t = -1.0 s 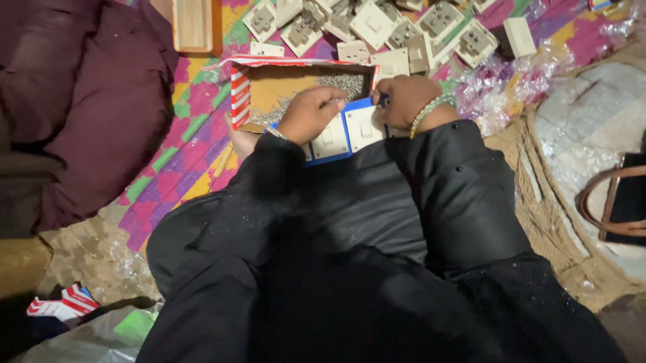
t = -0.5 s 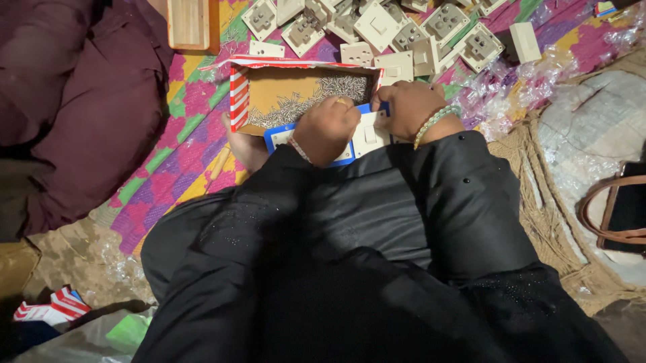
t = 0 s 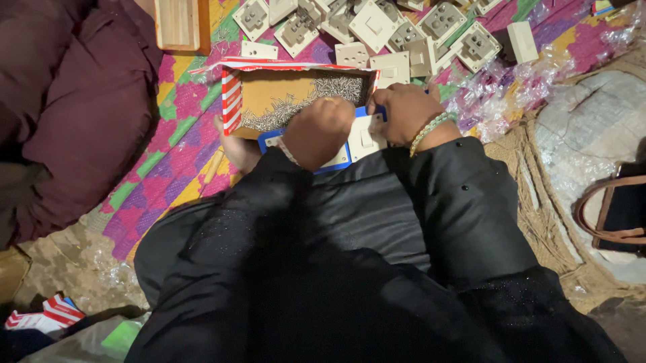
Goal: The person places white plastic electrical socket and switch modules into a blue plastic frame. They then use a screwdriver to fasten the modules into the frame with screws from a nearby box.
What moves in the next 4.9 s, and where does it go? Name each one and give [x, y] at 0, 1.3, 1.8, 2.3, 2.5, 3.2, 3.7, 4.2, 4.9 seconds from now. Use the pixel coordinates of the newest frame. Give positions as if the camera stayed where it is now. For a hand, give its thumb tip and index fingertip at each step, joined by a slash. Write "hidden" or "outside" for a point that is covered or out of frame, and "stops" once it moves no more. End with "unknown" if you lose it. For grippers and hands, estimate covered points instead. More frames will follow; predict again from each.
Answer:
left hand: [345, 120]/[341, 118] [340, 121]/[340, 120] [341, 124]/[341, 123] [343, 126]/[342, 122] [343, 125]/[342, 121] [347, 168]/[348, 164] [350, 188]/[353, 176] stops
right hand: [380, 130]/[377, 113] [372, 131]/[372, 115] [375, 132]/[372, 114] [374, 129]/[374, 113] [375, 131]/[373, 113] [390, 125]/[404, 76] [385, 124]/[405, 75] [383, 126]/[400, 75] [379, 124]/[401, 79]

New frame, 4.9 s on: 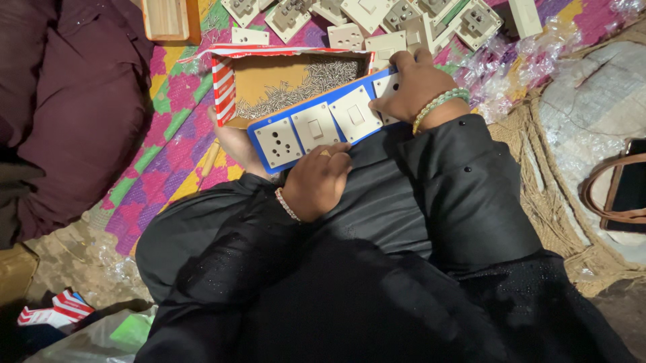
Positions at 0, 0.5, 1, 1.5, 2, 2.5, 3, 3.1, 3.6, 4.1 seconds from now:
blue switchboard frame with white switches and sockets: [334, 117] [334, 118] [335, 119] [335, 120] [337, 119] [339, 117] [337, 120] [339, 122] [337, 126] [338, 132]
left hand: [347, 170]/[346, 162] [344, 168]/[345, 162] [341, 166]/[340, 160] [341, 165]/[340, 159] [346, 152]/[346, 147] [354, 151]/[354, 144] [341, 166]/[352, 137] [342, 166]/[351, 138] [260, 133]/[257, 122] [310, 106]/[323, 88]
right hand: [376, 107]/[397, 59] [376, 132]/[368, 74] [371, 136]/[369, 78] [376, 137]/[371, 78] [375, 130]/[371, 79] [372, 133]/[371, 79] [374, 135]/[375, 76] [373, 132]/[374, 76] [367, 135]/[367, 86] [393, 59]/[407, 32]

